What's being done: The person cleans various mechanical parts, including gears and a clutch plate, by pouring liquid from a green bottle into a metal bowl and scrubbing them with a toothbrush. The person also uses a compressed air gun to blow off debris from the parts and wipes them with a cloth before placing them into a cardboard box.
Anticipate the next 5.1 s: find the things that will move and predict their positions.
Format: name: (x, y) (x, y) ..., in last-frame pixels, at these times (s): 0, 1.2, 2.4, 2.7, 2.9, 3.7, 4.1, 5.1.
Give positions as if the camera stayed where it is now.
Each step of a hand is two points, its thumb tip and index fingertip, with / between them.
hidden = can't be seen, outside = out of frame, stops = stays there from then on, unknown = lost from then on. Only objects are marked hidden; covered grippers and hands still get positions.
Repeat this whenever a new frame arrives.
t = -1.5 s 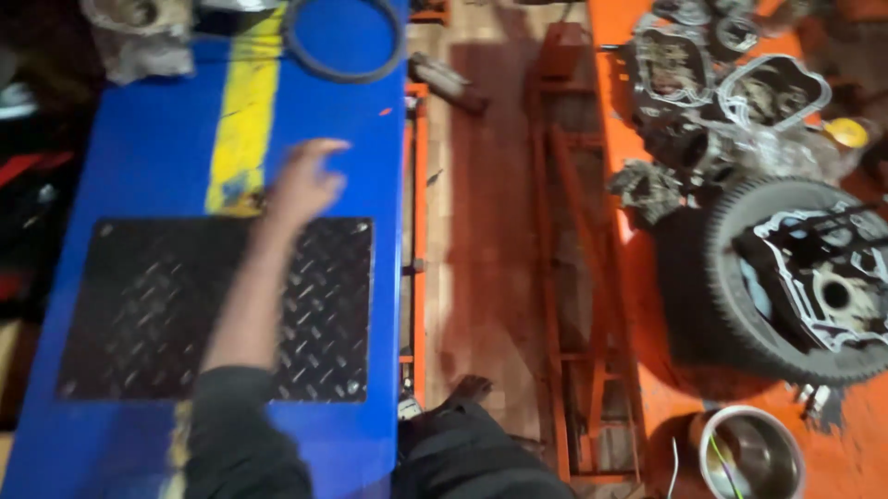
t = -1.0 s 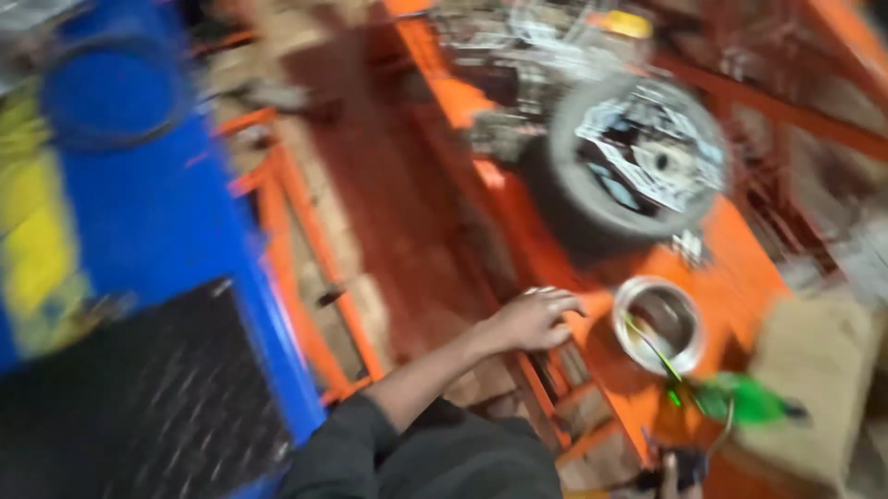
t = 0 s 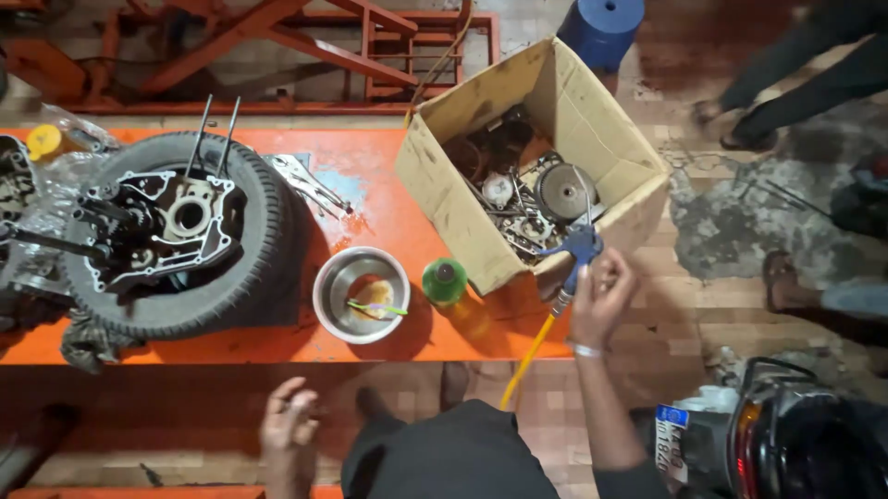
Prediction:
blue compressed air gun: (583, 248) (608, 246) stops
round metal gear: (563, 190) (563, 190) (561, 176) (561, 164) (562, 174) (284, 336) (263, 344) (283, 345)
green toothbrush: (376, 308) (376, 308) (376, 308) (376, 308) (376, 308) (376, 308) (376, 308) (352, 347)
green plastic bottle: (445, 283) (445, 283) (445, 283) (445, 283) (445, 283) (445, 283) (460, 279) (423, 302)
left hand: (302, 399)/(297, 381) (329, 433)/(315, 420) unknown
right hand: (583, 268)/(608, 255) (502, 193)/(516, 185) (539, 181)/(601, 165) (546, 179)/(599, 158) (564, 169)/(580, 167) (379, 287)/(378, 264) (437, 279)/(448, 262) (373, 361)/(358, 339)

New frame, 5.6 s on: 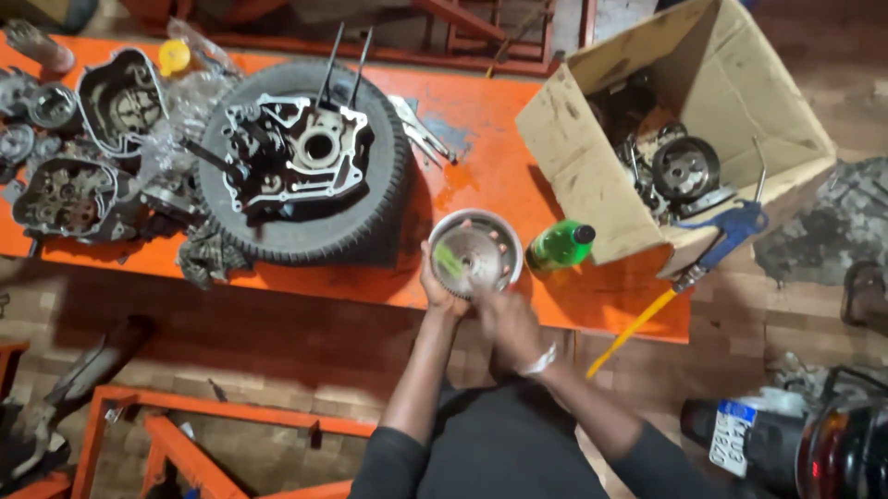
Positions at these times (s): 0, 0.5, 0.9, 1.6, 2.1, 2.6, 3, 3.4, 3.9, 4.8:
round metal gear: (465, 261) (457, 252) (439, 261) (436, 239) (434, 249) (439, 251) (440, 252) (471, 260) (446, 272) (476, 259)
green toothbrush: (463, 274) (479, 287) (482, 255) (472, 283) (467, 285) (457, 279) (493, 251) (503, 239) (506, 256) (502, 280)
green plastic bottle: (561, 245) (561, 245) (561, 245) (561, 245) (561, 245) (561, 245) (561, 245) (561, 245) (561, 245) (589, 229)
left hand: (420, 240)/(469, 220) (406, 240)/(455, 219) (402, 241)/(435, 235) (391, 235)/(451, 214) (390, 243)/(440, 220) (396, 244)/(442, 220) (393, 240)/(448, 223) (443, 247)/(453, 242) (407, 246)/(449, 233) (472, 259)/(470, 245)
right hand: (483, 305)/(468, 275) (501, 319)/(488, 287) (493, 274)/(484, 258) (496, 318)/(486, 290) (501, 315)/(497, 303) (490, 302)/(490, 292) (509, 288)/(505, 270) (492, 273)/(490, 275) (518, 277)/(520, 256) (538, 264)/(566, 216)

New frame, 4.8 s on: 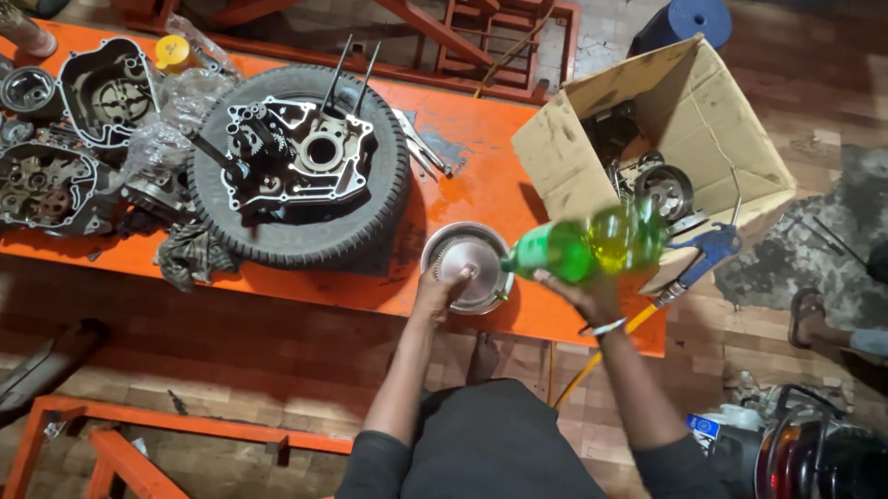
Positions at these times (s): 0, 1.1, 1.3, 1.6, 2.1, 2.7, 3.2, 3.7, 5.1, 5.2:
round metal gear: (468, 270) (462, 274) (456, 273) (465, 249) (479, 257) (464, 260) (465, 249) (425, 263) (439, 247) (445, 248)
green toothbrush: (501, 294) (501, 294) (501, 294) (501, 294) (501, 294) (501, 294) (501, 294) (465, 279) (493, 270) (474, 290)
green plastic bottle: (586, 245) (621, 305) (611, 305) (597, 296) (602, 290) (559, 305) (549, 260) stops
left hand: (465, 270)/(462, 257) (437, 252)/(453, 245) (432, 246)/(470, 246) (443, 247)/(474, 240) (464, 246)/(464, 249) (451, 241)/(454, 249) (463, 251)/(455, 233) (391, 252)/(411, 242) (397, 236)/(431, 215) (399, 235)/(435, 215)
right hand: (539, 277)/(565, 231) (572, 314)/(592, 289) (558, 318)/(573, 287) (545, 310)/(563, 281) (558, 296)/(567, 287) (572, 287)/(545, 302) (558, 239)/(573, 224) (473, 280)/(472, 267) (509, 322)/(499, 287) (500, 327)/(488, 291)

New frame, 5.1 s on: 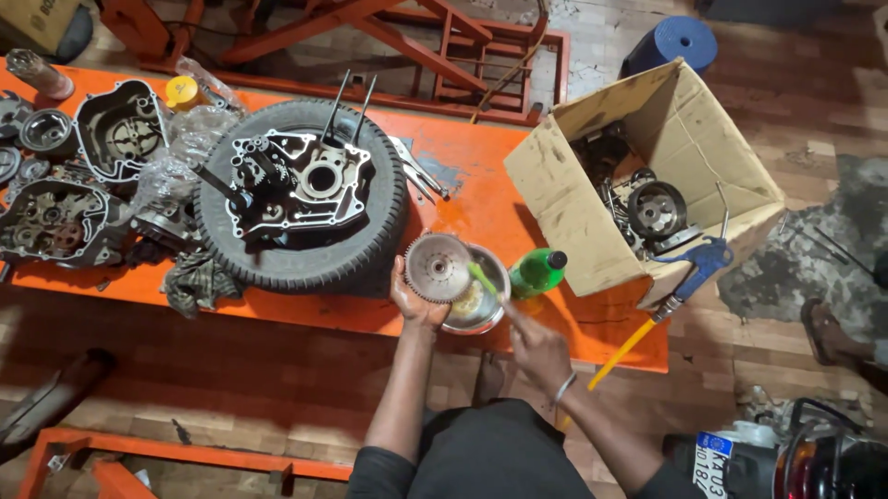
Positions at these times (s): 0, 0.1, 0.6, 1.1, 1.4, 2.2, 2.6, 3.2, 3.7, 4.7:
round metal gear: (438, 268) (444, 268) (451, 272) (463, 288) (463, 293) (433, 282) (446, 286) (442, 280) (438, 278) (456, 285)
green toothbrush: (491, 288) (473, 308) (505, 251) (444, 300) (479, 278) (455, 321) (472, 277) (462, 300) (490, 282) (493, 312)
green plastic bottle: (537, 273) (537, 273) (537, 273) (537, 273) (537, 273) (537, 273) (537, 273) (537, 273) (537, 273) (571, 209)
left hand: (398, 258)/(430, 237) (399, 257)/(433, 236) (406, 261)/(436, 245) (431, 265)/(464, 253) (424, 263)/(467, 254) (382, 269)/(440, 245) (399, 265)/(454, 250) (399, 260)/(447, 242) (391, 260)/(437, 243) (446, 270)/(448, 267)
right hand: (509, 338)/(497, 304) (501, 343)/(487, 308) (514, 285)/(508, 263) (466, 341)/(462, 304) (486, 317)/(481, 283) (490, 353)/(480, 330) (484, 329)/(479, 300) (481, 338)/(471, 308) (503, 323)/(496, 294) (587, 240)/(606, 190)

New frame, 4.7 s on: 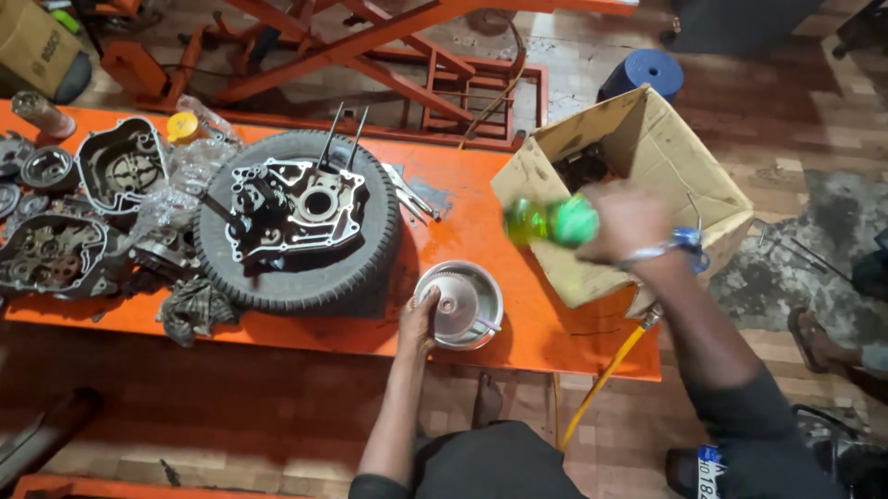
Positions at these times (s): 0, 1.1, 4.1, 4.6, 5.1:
round metal gear: (448, 304) (452, 298) (497, 307) (495, 305) (493, 295)
green plastic bottle: (555, 222) (575, 299) (553, 292) stops
left hand: (438, 289)/(440, 286) (425, 275)/(463, 272) unknown
right hand: (573, 253)/(588, 205) (520, 314)/(546, 273) (496, 326)/(495, 281) (497, 318)/(496, 280) (510, 301)/(480, 275)

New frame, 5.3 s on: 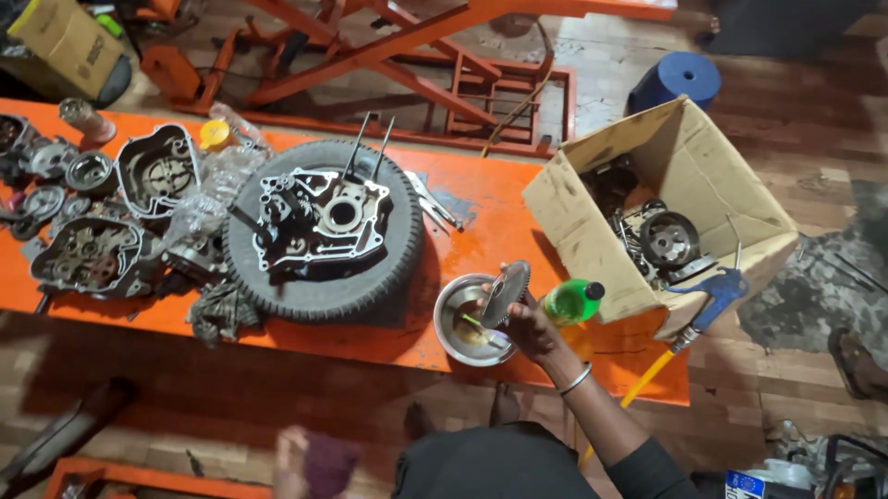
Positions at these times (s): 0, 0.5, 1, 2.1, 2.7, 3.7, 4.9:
round metal gear: (506, 294) (453, 302) (481, 278) (503, 290) (488, 300) (498, 301) (493, 312)
maroon cloth: (327, 462) (467, 373) (527, 322) (552, 256) (489, 246) (519, 290) (510, 263)
left hand: (301, 454)/(305, 443) (426, 291)/(475, 292) (428, 262)/(495, 243) (461, 264)/(513, 251) (455, 271)/(505, 249) (486, 276)/(480, 260) (438, 278)/(494, 274)
right hand: (512, 306)/(501, 271) (448, 350)/(473, 246) (527, 322)/(536, 272) (541, 231)/(542, 230) (485, 282)/(481, 247) (498, 302)/(507, 280) (508, 258)/(501, 243)

